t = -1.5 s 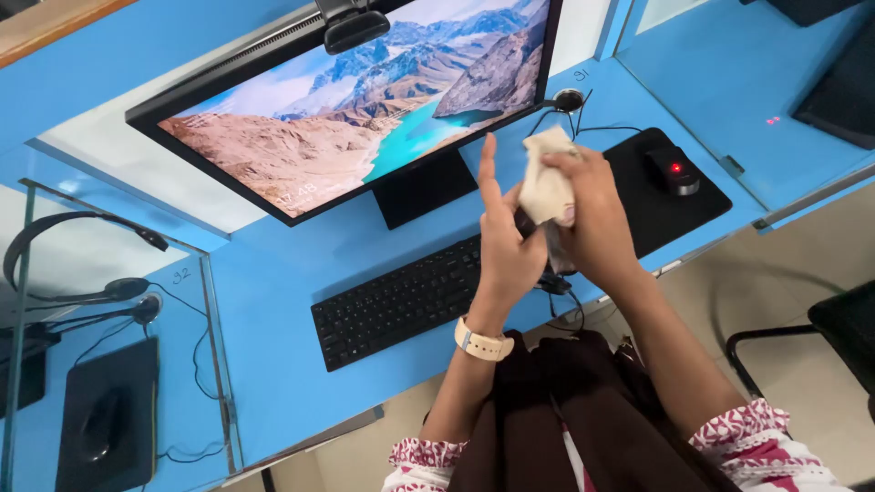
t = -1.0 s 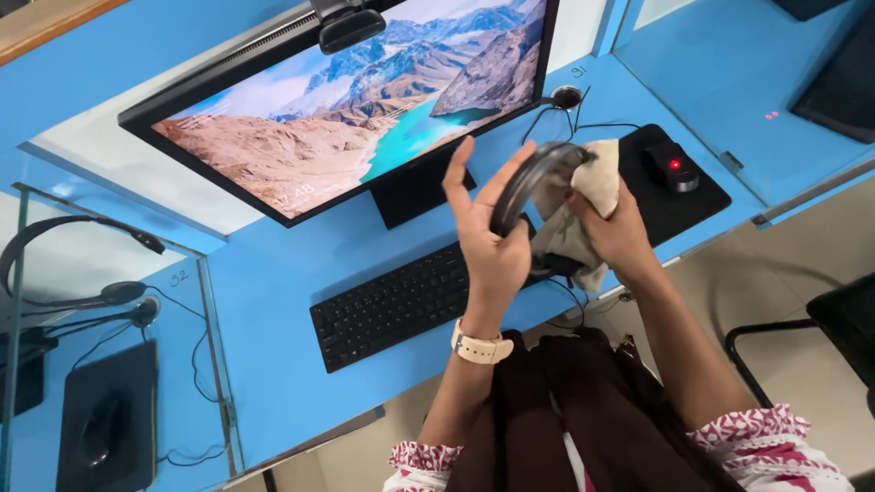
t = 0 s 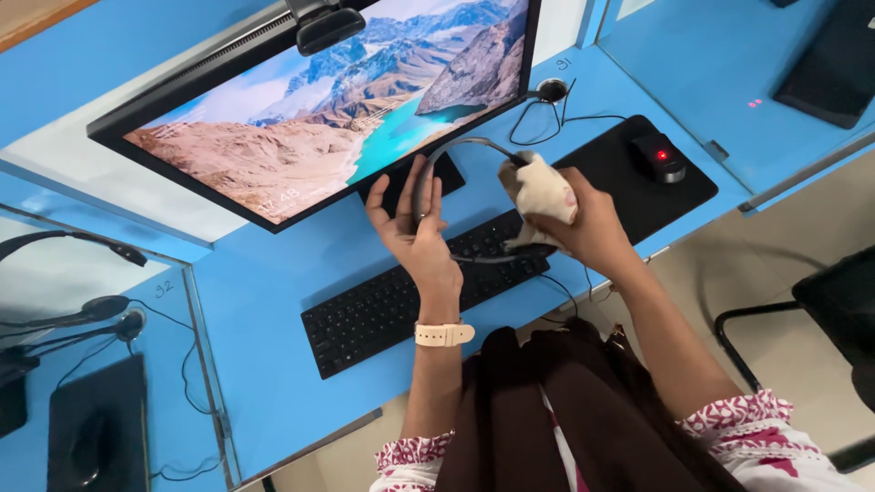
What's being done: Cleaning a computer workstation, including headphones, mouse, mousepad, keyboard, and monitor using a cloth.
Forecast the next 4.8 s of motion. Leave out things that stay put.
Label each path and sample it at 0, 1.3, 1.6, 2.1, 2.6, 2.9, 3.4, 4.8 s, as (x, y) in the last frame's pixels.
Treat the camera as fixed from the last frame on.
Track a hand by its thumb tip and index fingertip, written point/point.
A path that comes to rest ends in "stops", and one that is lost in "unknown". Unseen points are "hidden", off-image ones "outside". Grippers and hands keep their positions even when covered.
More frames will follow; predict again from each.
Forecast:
black wired headset: (473, 200) (496, 175) (475, 181) (475, 200) (450, 203) (448, 208) (390, 215) (446, 203)
cream patterned cloth: (540, 195) (560, 189) (546, 200) (587, 195) (523, 228) (540, 223) (597, 220) (532, 225)
left hand: (433, 199)/(390, 175) (482, 204)/(481, 188) (540, 213)/(528, 182) (468, 189)/(478, 178) (456, 196)/(459, 193) (444, 197)/(446, 198) (349, 213)/(352, 216) (474, 198)/(506, 192)
right hand: (529, 218)/(545, 183) (567, 199)/(570, 174) (545, 227)/(549, 174) (594, 191)/(598, 177) (526, 248)/(525, 215) (541, 236)/(541, 196) (603, 241)/(606, 204) (521, 231)/(532, 201)

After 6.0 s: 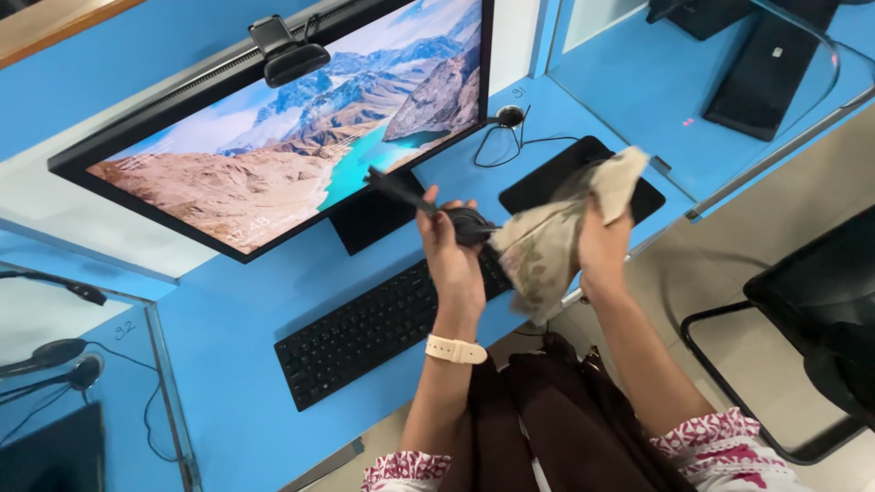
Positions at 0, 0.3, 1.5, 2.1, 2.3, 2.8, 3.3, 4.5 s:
black wired headset: (437, 215) (428, 206) (472, 277) (463, 267) (476, 279) (500, 224) (495, 240) (455, 231)
cream patterned cloth: (563, 232) (510, 216) (467, 201) (490, 245) (514, 231) (551, 218) (540, 252) (531, 271)
left hand: (438, 214)/(434, 190) (430, 211)/(458, 210) (470, 236)/(463, 230) (468, 248)/(457, 250) (469, 251)/(464, 239) (480, 242)/(459, 265) (490, 241)/(473, 274) (387, 235)/(386, 204)
right hand: (587, 195)/(592, 183) (505, 251)/(502, 199) (484, 229)/(464, 192) (497, 237)/(480, 213) (488, 252)/(463, 229) (562, 218)/(549, 170) (535, 237)/(524, 206) (508, 259)/(503, 241)

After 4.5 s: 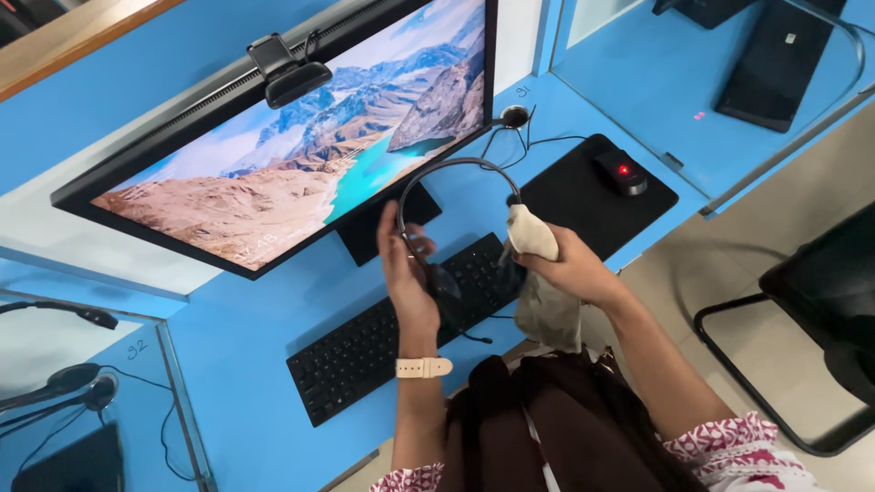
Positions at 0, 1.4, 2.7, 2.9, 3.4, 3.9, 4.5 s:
black wired headset: (462, 232) (456, 242) (474, 246) (479, 283) (478, 277) (465, 240) (458, 224)
cream patterned cloth: (540, 271) (539, 232) (509, 241) (495, 245) (499, 225) (501, 219) (515, 230)
left hand: (394, 238)/(392, 206) (461, 228)/(440, 231) (437, 217)/(445, 260) (463, 219)/(465, 255) (458, 205)/(458, 236) (428, 204)/(433, 246) (385, 216)/(404, 242)
right hand: (517, 259)/(511, 241) (544, 203)/(548, 195) (492, 209)/(495, 220) (465, 227)/(467, 226) (462, 217)/(465, 210) (486, 192)/(489, 199) (517, 199)/(508, 206)

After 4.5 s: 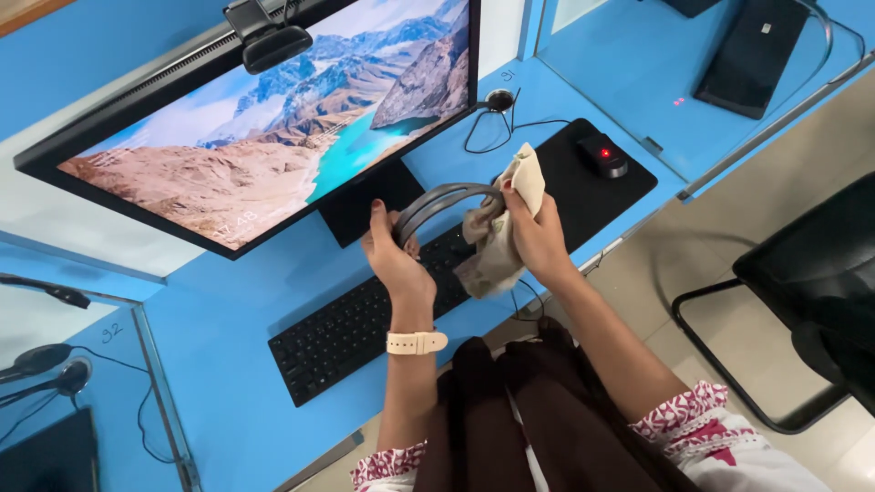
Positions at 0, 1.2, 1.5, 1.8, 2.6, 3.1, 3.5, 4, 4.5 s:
black wired headset: (448, 212) (484, 190) (468, 199) (462, 205) (441, 191) (473, 206) (453, 190) (536, 133) outside
cream patterned cloth: (506, 219) (520, 265) (513, 264) (527, 264) (477, 243) (498, 255) (489, 251) (557, 187) outside
left hand: (375, 203)/(394, 229) (437, 207)/(462, 232) (430, 206)/(454, 232) (420, 211)/(442, 233) (391, 203)/(416, 205) (426, 207)/(445, 219) (414, 191)/(430, 213) (482, 189)/(490, 190) (618, 181)/(605, 158)
right hand: (508, 187)/(499, 195) (483, 295)/(484, 242) (532, 272)/(503, 239) (527, 280)/(521, 250) (477, 283)/(455, 214) (493, 263)/(494, 238) (496, 275)/(474, 227) (553, 206)/(558, 175) outside

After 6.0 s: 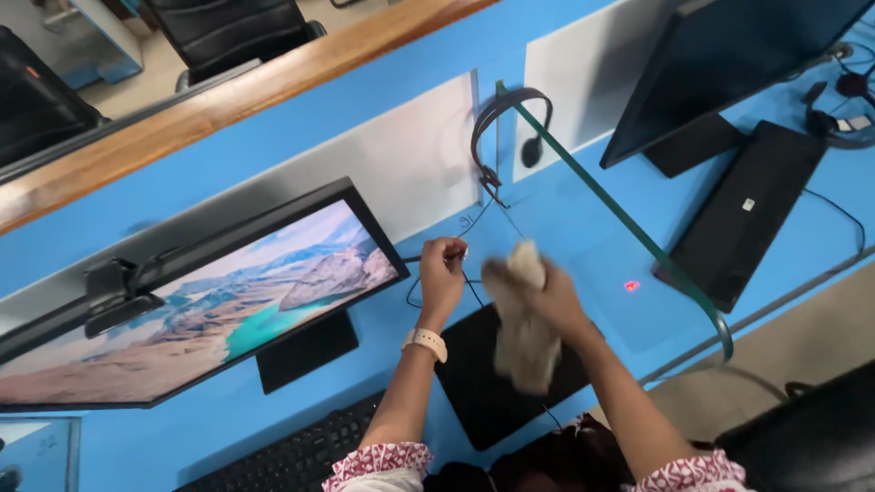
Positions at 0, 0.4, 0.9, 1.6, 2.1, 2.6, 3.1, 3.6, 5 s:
cream patterned cloth: (524, 321) (519, 411) (499, 406) (483, 354) (533, 418) (524, 390) (565, 395) (477, 377) (518, 358)
left hand: (457, 258)/(461, 247) (463, 272)/(465, 258) (425, 293)/(415, 277) (475, 374)/(488, 359) (462, 366)/(450, 350) (454, 376)/(433, 360) (430, 375)/(410, 366) (434, 384)/(415, 369) (435, 381)/(428, 381)
right hand: (515, 280)/(519, 254) (488, 394)/(481, 371) (476, 390)/(478, 363) (456, 314)/(452, 307) (497, 400)/(486, 375) (521, 386)/(524, 358) (546, 364)/(560, 332) (485, 406)/(473, 396) (508, 371)/(500, 333)

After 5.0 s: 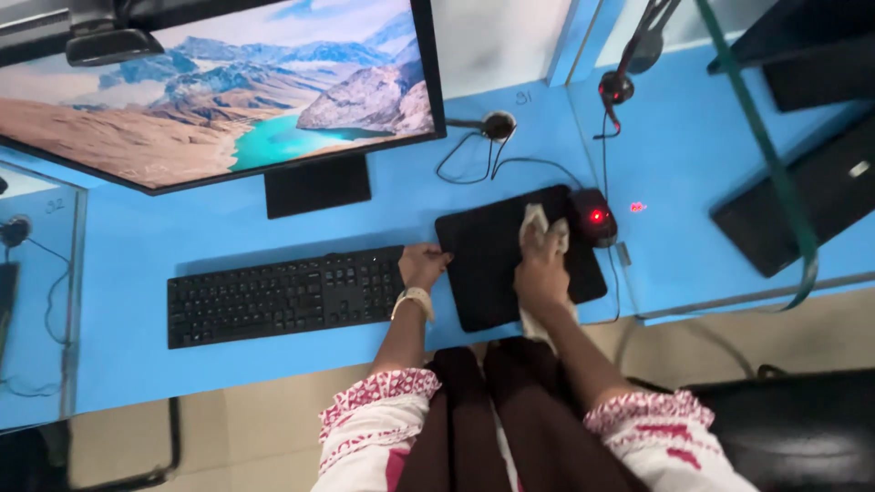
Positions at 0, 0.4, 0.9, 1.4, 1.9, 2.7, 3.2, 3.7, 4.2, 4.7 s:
cream patterned cloth: (543, 253) (509, 263) (543, 239) (532, 244) (490, 277) (580, 275) (576, 280) (572, 285) (568, 289) (506, 238)
black mouse with red light: (593, 217) (593, 217) (593, 217) (593, 217) (593, 217) (593, 217) (599, 213) (577, 195) (493, 237) (493, 237)
left hand: (449, 256)/(441, 254) (449, 258)/(440, 256) (446, 258)/(438, 257) (443, 256)/(434, 253) (445, 257)/(434, 252) (443, 244)/(434, 239) (600, 248)/(596, 195) (587, 220)/(582, 188) (487, 259)/(484, 261) (499, 274)/(479, 236)
right hand: (528, 263)/(534, 224) (499, 283)/(500, 242) (530, 235)/(530, 208) (526, 252)/(521, 221) (493, 301)/(465, 265) (577, 285)/(565, 246) (533, 310)/(540, 286) (543, 309)/(551, 292) (565, 280)/(567, 253) (492, 234)/(494, 208)

